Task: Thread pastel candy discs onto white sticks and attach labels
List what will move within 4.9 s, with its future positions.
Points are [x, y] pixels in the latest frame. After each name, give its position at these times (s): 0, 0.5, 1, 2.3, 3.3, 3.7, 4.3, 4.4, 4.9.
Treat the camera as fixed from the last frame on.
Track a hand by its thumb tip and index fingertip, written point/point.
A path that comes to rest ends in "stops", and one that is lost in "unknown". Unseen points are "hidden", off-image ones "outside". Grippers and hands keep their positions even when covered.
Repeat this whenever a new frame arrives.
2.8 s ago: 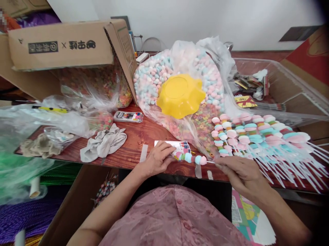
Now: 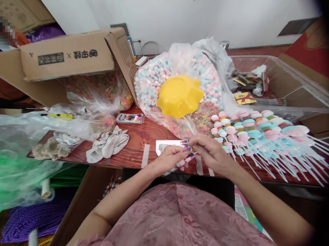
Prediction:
pastel marshmallow candy skewer: [180, 163] [181, 161] [171, 166] hidden [168, 164] [176, 163] [171, 167] [170, 167] [172, 169]
clear printed candy wrapper: [180, 163] [180, 162] [170, 167] hidden [167, 166] [174, 165] [170, 169] [169, 168] [171, 171]
gold twist tie: hidden [187, 144] [180, 146] hidden [174, 145] [183, 142] [177, 146] [177, 146] [179, 147]
gold twist tie: hidden hidden hidden hidden hidden [206, 147] [196, 155] [196, 155] hidden
left hand: [193, 153]/[188, 163] [185, 144]/[187, 153] [183, 154]/[179, 161] [180, 168]/[180, 174] [175, 150]/[174, 156] [183, 149]/[181, 154] [178, 152]/[176, 156] [177, 152]/[176, 155] [178, 154]/[177, 158]
right hand: [193, 146]/[188, 150] [188, 146]/[188, 149] [189, 147]/[183, 148] [186, 166]/[189, 173] [201, 147]/[199, 149] [207, 150]/[205, 153] [210, 154]/[209, 158] [209, 157]/[208, 159] [200, 156]/[200, 161]

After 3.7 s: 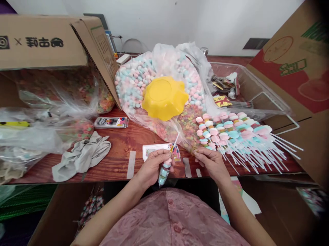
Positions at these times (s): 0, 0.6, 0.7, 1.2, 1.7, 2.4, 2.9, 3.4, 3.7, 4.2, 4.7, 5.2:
pastel marshmallow candy skewer: [165, 172] [160, 176] [159, 176] [161, 179] [169, 188] [169, 175] [163, 181] [171, 188] [174, 188] [177, 185] [170, 194] [163, 180]
clear printed candy wrapper: [164, 174] [160, 178] [159, 178] [161, 181] [168, 191] [164, 186] [162, 184] [170, 191] [172, 191] [171, 193] [169, 195] [163, 183]
gold twist tie: [172, 148] [166, 152] [165, 152] [168, 154] [180, 165] [177, 160] [175, 159] [183, 165] [183, 164] [183, 172] [183, 181] [166, 159]
gold twist tie: [194, 152] [185, 161] [185, 161] hidden hidden hidden [187, 166] [189, 170] [190, 172] [185, 169] [180, 166] [175, 162]
left hand: [173, 156]/[171, 160] [167, 159]/[165, 163] [167, 159]/[165, 162] [168, 161]/[166, 165] [180, 173]/[180, 174] [176, 164]/[178, 172] [175, 165]/[175, 167] [181, 172]/[183, 172] [182, 172]/[184, 173] [187, 186]/[190, 187] [182, 186]/[183, 185] [167, 161]/[166, 161]
right hand: [195, 153]/[193, 156] [197, 156]/[197, 160] [197, 160]/[196, 162] [188, 159]/[188, 163] [188, 166]/[181, 168] [180, 167]/[171, 166] [185, 161]/[179, 162] [187, 161]/[179, 162] [186, 162]/[178, 166] [180, 189]/[187, 192] [183, 195]/[187, 196] [186, 169]/[178, 165]

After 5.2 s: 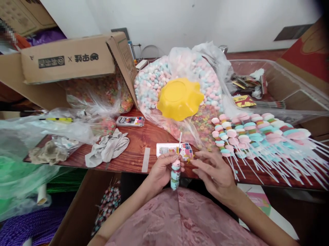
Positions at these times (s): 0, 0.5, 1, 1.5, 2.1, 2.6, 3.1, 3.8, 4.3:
pastel marshmallow candy skewer: [175, 175] [176, 180] [176, 178] [172, 176] [181, 179] [168, 192] [170, 188] [182, 144] [191, 175]
clear printed candy wrapper: [175, 178] [176, 183] [175, 180] [171, 178] [180, 181] [167, 191] [169, 187] [181, 142] [192, 178]
gold twist tie: [188, 160] [187, 162] [178, 159] [178, 160] [185, 166] [186, 197] [190, 197] [187, 163] hidden
left hand: [180, 158]/[178, 158] [180, 162]/[181, 162] [184, 166]/[182, 173] [180, 163]/[178, 171] [189, 175]/[184, 182] [184, 198]/[187, 195] [184, 202]/[189, 197] [191, 166]/[194, 170] [197, 175]/[198, 166]
right hand: [199, 168]/[191, 163] [195, 168]/[187, 170] [185, 164]/[177, 161] [185, 167]/[184, 161] [188, 176]/[192, 180] [199, 203]/[188, 200] [193, 194]/[189, 194] [193, 158]/[193, 165] [196, 159]/[188, 158]

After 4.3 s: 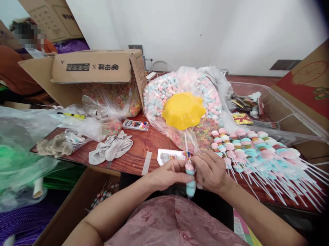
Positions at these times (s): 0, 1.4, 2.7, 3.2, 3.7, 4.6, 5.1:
pastel marshmallow candy skewer: hidden hidden hidden hidden hidden [202, 168] [195, 167]
left hand: [196, 179]/[197, 172] [177, 167]/[180, 165] [175, 162]/[176, 165] [176, 162]/[176, 164] [177, 162]/[177, 164] [177, 162]/[174, 163] [181, 165]/[180, 167]
right hand: [196, 165]/[189, 163] [214, 198]/[207, 196] [257, 171]/[256, 171] unknown

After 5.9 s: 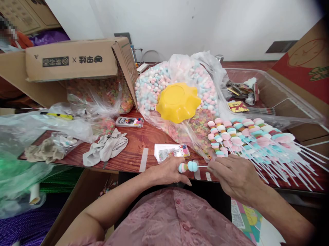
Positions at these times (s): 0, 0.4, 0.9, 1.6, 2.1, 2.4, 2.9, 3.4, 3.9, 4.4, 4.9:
pastel marshmallow candy skewer: [182, 167] [184, 172] [186, 172] [185, 159] [186, 163] [184, 164] [185, 164] [183, 166] [187, 170] [188, 176] [187, 174]
clear printed candy wrapper: [170, 163] [179, 173] [183, 174] [177, 156] [176, 165] [173, 162] [175, 165] [175, 162] [181, 173] [183, 174] [184, 175]
left hand: [192, 187]/[190, 172] [189, 196]/[200, 163] [189, 190]/[201, 158] [168, 157]/[172, 152] [173, 170]/[174, 166] [172, 165]/[173, 163] [174, 170]/[177, 167] [177, 168]/[175, 164] [182, 183]/[186, 173] [182, 186]/[188, 177] [191, 190]/[193, 174]
right hand: [217, 166]/[213, 173] [220, 168]/[216, 175] [212, 168]/[218, 179] [211, 166]/[217, 176] [220, 165]/[211, 164] [219, 171]/[211, 172] [215, 168]/[210, 169] [216, 174]/[212, 180] [217, 165]/[212, 168] [218, 167]/[212, 173] [211, 165]/[214, 173]

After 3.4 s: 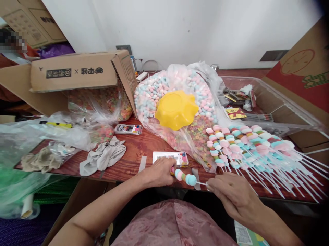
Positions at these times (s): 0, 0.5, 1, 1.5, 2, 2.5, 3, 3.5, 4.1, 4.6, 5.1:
pastel marshmallow candy skewer: [181, 175] [185, 179] [186, 186] [185, 184] [186, 183] [186, 174] [185, 173] [184, 174] [175, 176] stops
clear printed candy wrapper: [173, 171] [179, 182] [181, 184] [183, 185] [184, 184] [177, 174] [180, 174] [177, 174] [175, 175] [174, 174] [175, 177]
left hand: [175, 177]/[174, 173] [180, 194]/[184, 183] [180, 197]/[187, 187] [189, 202]/[192, 183] [192, 200]/[196, 181] [175, 205]/[183, 175] [179, 178]/[180, 174] [182, 185]/[181, 175] [184, 187]/[182, 177] [176, 175]/[175, 172] [184, 184]/[178, 178]
right hand: [214, 185]/[210, 190] [215, 174]/[211, 178] [216, 177]/[210, 183] [210, 174]/[213, 183] [209, 174]/[210, 182] [219, 170]/[217, 174] [215, 173]/[214, 179] [217, 173]/[213, 176] [200, 175]/[198, 182] [198, 175]/[202, 186] [199, 177]/[201, 187]

